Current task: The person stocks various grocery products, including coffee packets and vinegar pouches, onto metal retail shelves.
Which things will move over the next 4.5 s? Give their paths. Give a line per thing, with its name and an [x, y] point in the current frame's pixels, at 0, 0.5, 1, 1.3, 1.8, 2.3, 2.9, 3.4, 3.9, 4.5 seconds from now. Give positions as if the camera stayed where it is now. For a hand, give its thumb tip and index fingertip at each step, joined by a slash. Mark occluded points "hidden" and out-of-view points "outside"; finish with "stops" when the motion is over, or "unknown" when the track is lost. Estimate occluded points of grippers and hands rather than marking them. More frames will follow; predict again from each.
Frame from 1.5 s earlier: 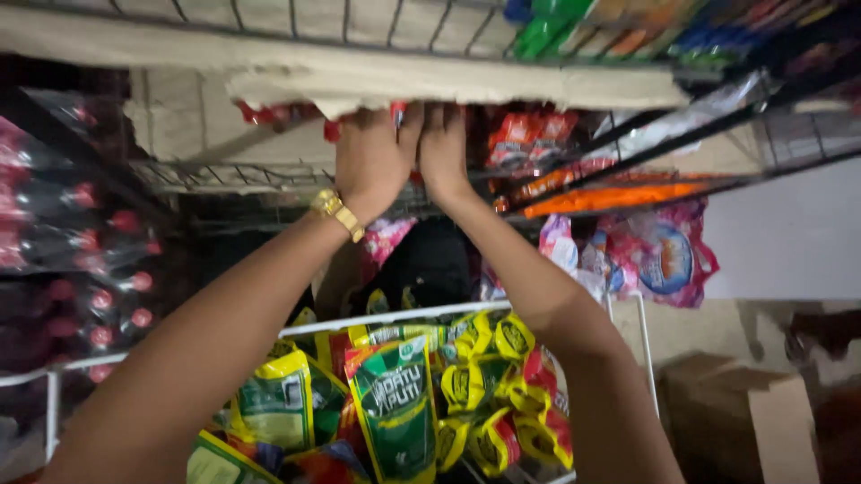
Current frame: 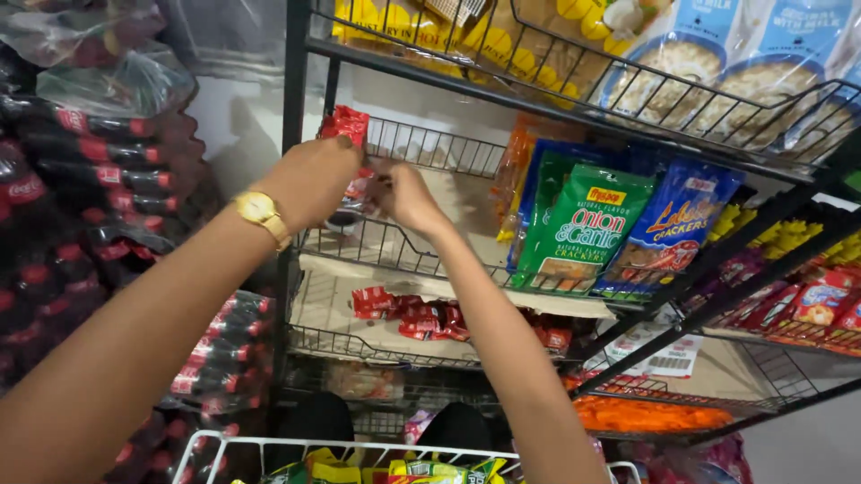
red Great Taste coffee packet: [355, 192] [350, 195] [341, 198] [332, 194] [325, 216] stops
left hand: [345, 182]/[350, 170] [336, 202]/[337, 196] [332, 212]/[330, 205] [328, 216]/[330, 204] [367, 259]/[385, 248] [433, 364]/[436, 362] [507, 337]/[500, 326] [495, 327]/[488, 318] [511, 311]/[504, 303] [520, 339]/[517, 328]
right hand: [366, 186]/[359, 174] [356, 205]/[355, 180] [367, 217]/[351, 203] [368, 215]/[356, 206] [428, 210]/[414, 200] [492, 355]/[485, 353] [549, 335]/[548, 329] [529, 331]/[533, 318] [519, 328]/[530, 316] [527, 348]/[527, 333]

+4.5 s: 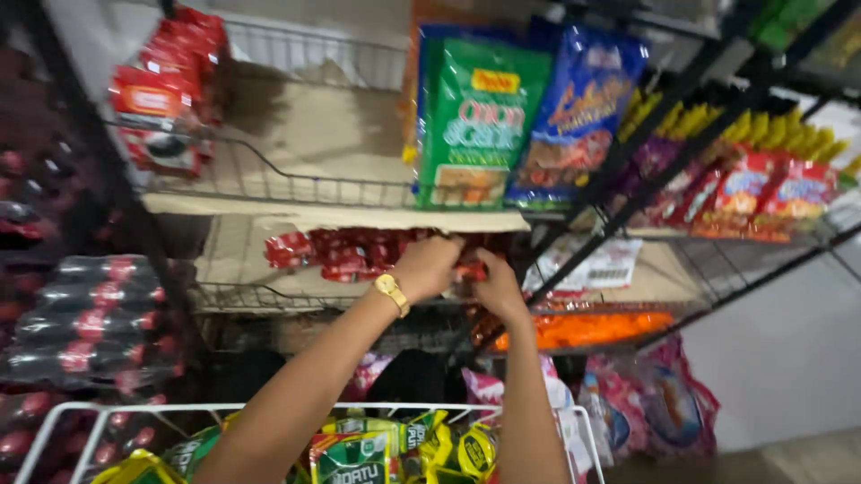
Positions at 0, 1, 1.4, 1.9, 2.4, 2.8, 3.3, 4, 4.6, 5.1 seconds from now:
red Great Taste coffee packet: [467, 276] [142, 102] [165, 145] [167, 152] hidden hidden hidden hidden hidden hidden
red Great Taste coffee packet: [347, 262] [347, 262] [347, 262] [347, 262] [347, 262] [347, 262] [347, 262] [347, 262] [347, 262] [364, 264]
left hand: [456, 269]/[452, 257] [119, 73]/[125, 57] [137, 121]/[128, 120] [144, 123]/[134, 130] [144, 126]/[138, 128] [136, 137]/[130, 133] [204, 186]/[234, 173] [337, 279]/[345, 278] [344, 278]/[335, 282] [352, 256]/[351, 265]
right hand: [468, 278]/[467, 262] [181, 111]/[196, 83] [202, 163]/[203, 143] [232, 166]/[216, 165] [249, 166]/[213, 159] [251, 162]/[220, 158] [280, 164]/[265, 158] [385, 272]/[379, 267] [388, 273]/[381, 254] [378, 273]/[375, 247]

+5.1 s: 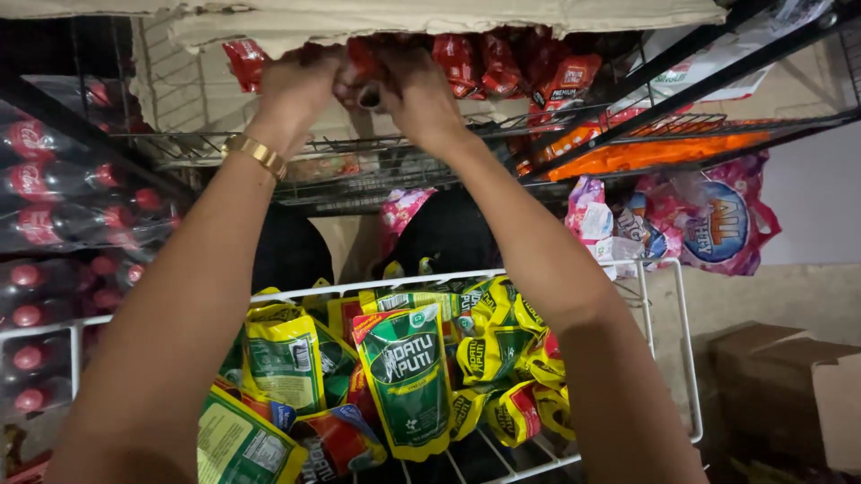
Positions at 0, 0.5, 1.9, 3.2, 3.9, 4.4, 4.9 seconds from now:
red Great Taste coffee packet: [361, 75] [372, 89] [399, 91] [445, 44] outside outside outside
left hand: [339, 61]/[340, 77] [373, 101]/[346, 82] [371, 116]/[353, 88] [334, 62]/[320, 51] outside outside outside
right hand: [383, 91]/[376, 46] [395, 67]/[395, 56] [443, 56]/[442, 39] [493, 30]/outside outside outside outside

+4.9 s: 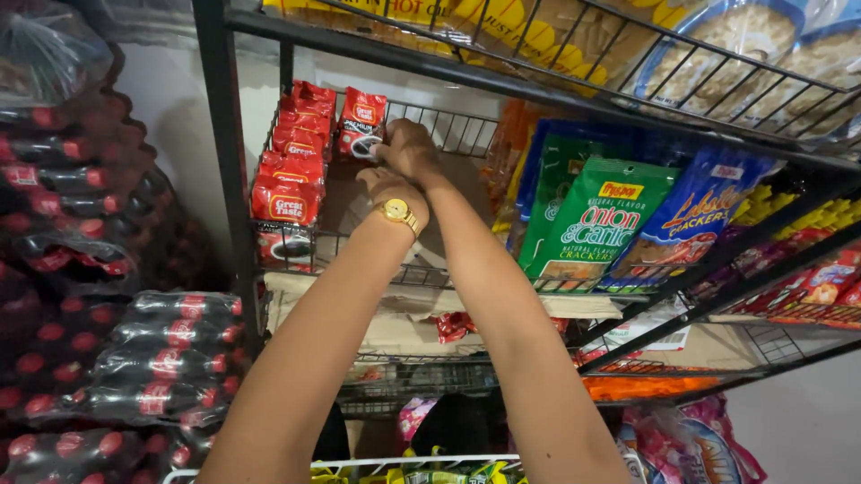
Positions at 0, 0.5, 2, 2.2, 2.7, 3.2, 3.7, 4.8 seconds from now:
red Great Taste coffee packet: [362, 126] [358, 169] stops
red Great Taste coffee packet: hidden hidden [452, 337] [452, 335] [438, 348] [433, 343] [438, 340] [440, 398]
left hand: [409, 193]/[397, 177] [422, 198]/[431, 170] [420, 382]/[415, 376] [425, 380]/[414, 375] [414, 357]/[414, 342] [433, 350]/[425, 329] [427, 350]/[414, 327] [425, 424]/[414, 387]
right hand: [373, 151]/[386, 140] [412, 149]/[416, 146] [467, 343]/[474, 323] [468, 338]/[474, 317] [485, 327]/[482, 317] [453, 328]/[451, 316] [436, 344]/[436, 334] [465, 400]/[450, 373]

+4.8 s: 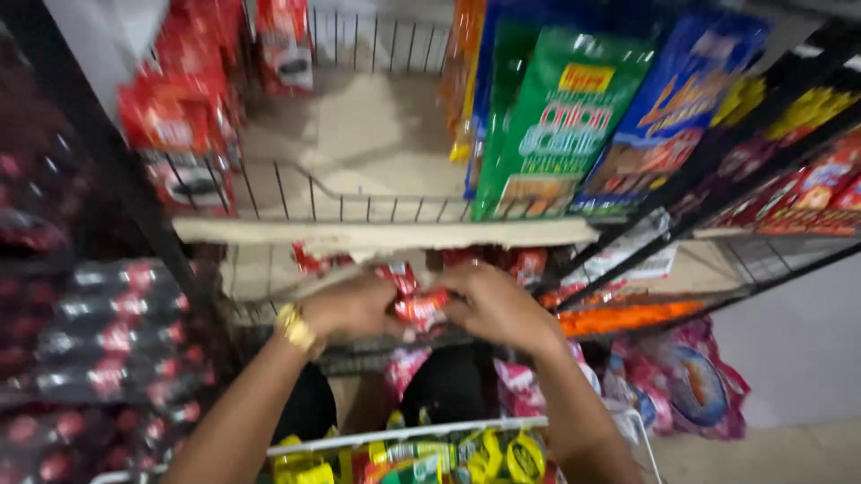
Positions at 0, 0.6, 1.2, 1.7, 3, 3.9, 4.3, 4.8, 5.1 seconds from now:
red Great Taste coffee packet: [422, 311] [336, 40] [322, 63] [302, 61] [305, 64] hidden hidden hidden hidden
red Great Taste coffee packet: [396, 278] [396, 278] [396, 278] [396, 278] [396, 278] [396, 278] [396, 278] [386, 274] [392, 261]
left hand: [409, 335]/[396, 305] [308, 13]/outside [332, 86]/[322, 75] [326, 134]/[329, 125] [320, 145]/[319, 143] [394, 299]/[401, 294] [380, 278]/[376, 277] [367, 280]/[348, 279] [376, 253]/[377, 263]
right hand: [446, 310]/[430, 286] [340, 44]/[334, 23] [333, 72]/[349, 66] [320, 85]/[335, 93] [320, 35]/[329, 47] [419, 284]/[400, 264] [397, 274]/[394, 269] [399, 273]/[395, 266] [394, 277]/[398, 248]

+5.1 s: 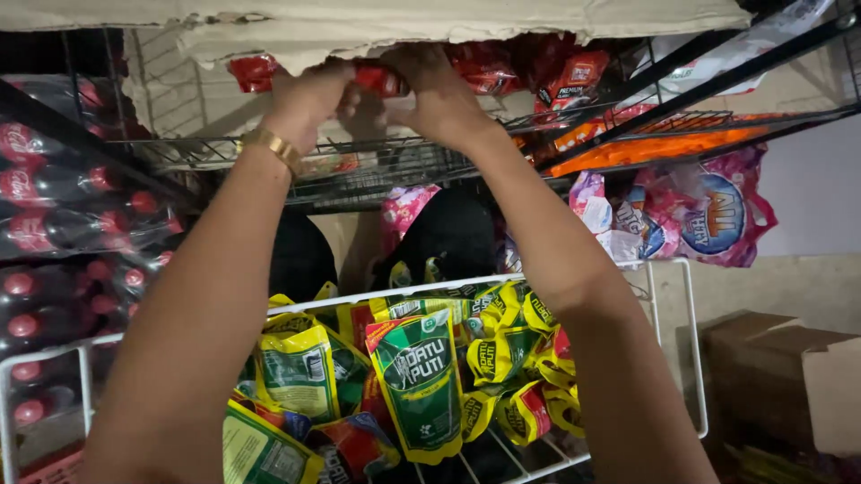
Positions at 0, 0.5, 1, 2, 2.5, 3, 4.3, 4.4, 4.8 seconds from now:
red Great Taste coffee packet: [375, 83] [379, 93] [378, 91] [374, 89] [371, 96] [447, 109] outside outside outside
left hand: [352, 70]/[354, 87] [371, 91]/[361, 93] [359, 76]/[323, 90] [348, 71]/[326, 72] [354, 86]/[330, 92] [405, 135]/[411, 109] outside outside outside
right hand: [381, 110]/[383, 61] [395, 67]/[396, 61] [406, 65]/[395, 63] [390, 73]/[396, 71] [387, 72]/[391, 70] [451, 119]/[462, 65] outside outside outside

